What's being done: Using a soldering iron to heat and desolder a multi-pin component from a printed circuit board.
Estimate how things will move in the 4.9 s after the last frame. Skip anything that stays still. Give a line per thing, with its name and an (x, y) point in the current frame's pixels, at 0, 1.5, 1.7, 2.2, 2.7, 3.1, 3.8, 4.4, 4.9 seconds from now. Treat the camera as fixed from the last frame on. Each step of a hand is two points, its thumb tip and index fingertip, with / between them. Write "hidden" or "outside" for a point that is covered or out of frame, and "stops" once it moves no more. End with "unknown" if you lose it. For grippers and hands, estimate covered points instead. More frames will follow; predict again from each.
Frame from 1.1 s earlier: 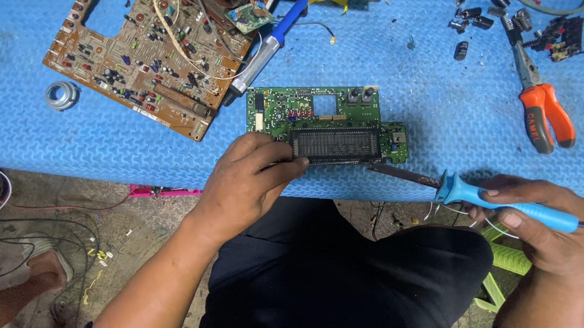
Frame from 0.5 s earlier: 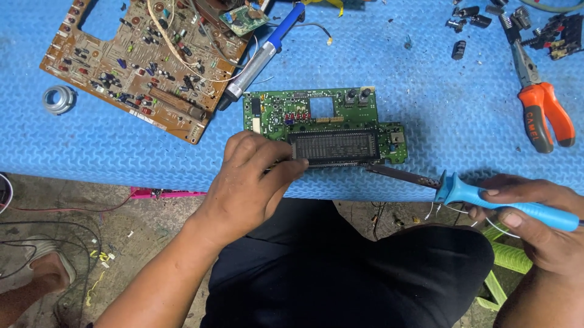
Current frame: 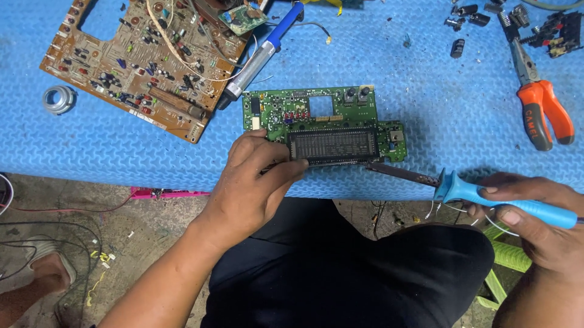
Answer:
blue-handled soldering iron: (466, 191) (470, 193) (470, 193) (471, 192) (495, 190) (432, 118) (380, 121) (383, 122) (385, 121)
thin metal tool with yellow-black handle: hidden hidden hidden hidden (280, 157) (280, 152) (280, 144) (281, 144) (282, 139)
left hand: (297, 171)/(305, 165) (299, 172)/(305, 164) (303, 172)/(306, 164) (306, 171)/(304, 162) (307, 169)/(310, 164) (297, 167)/(297, 157) (282, 144)/(277, 142) (279, 148)/(276, 143) (276, 148)/(273, 142)
right hand: (501, 214)/(491, 193) (506, 213)/(491, 193) (505, 215)/(490, 194) (504, 215)/(487, 194) (551, 217)/(533, 196) (399, 182)/(428, 155) (370, 159)/(380, 146) (370, 166)/(389, 147) (370, 161)/(388, 145)

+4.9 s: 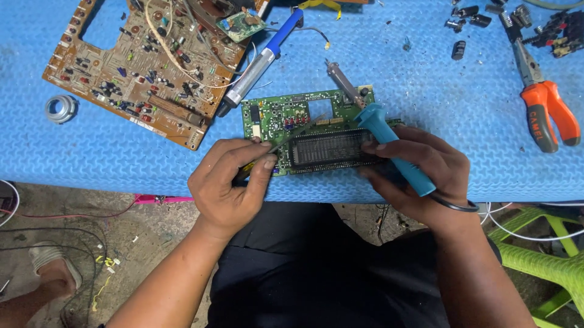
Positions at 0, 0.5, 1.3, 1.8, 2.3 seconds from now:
blue-handled soldering iron: (380, 127) (379, 126) (386, 123) (449, 116) (523, 126)
thin metal tool with yellow-black handle: (276, 148) (276, 148) (278, 146) (282, 165) (321, 177)
left hand: (269, 157)/(267, 151) (270, 158)/(266, 151) (271, 153)/(270, 148) (287, 170)/(281, 160) (315, 182)/(315, 178)
right hand: (366, 167)/(383, 151) (363, 169)/(382, 151) (370, 157)/(379, 149) (458, 148)/(461, 141) (537, 171)/(539, 142)

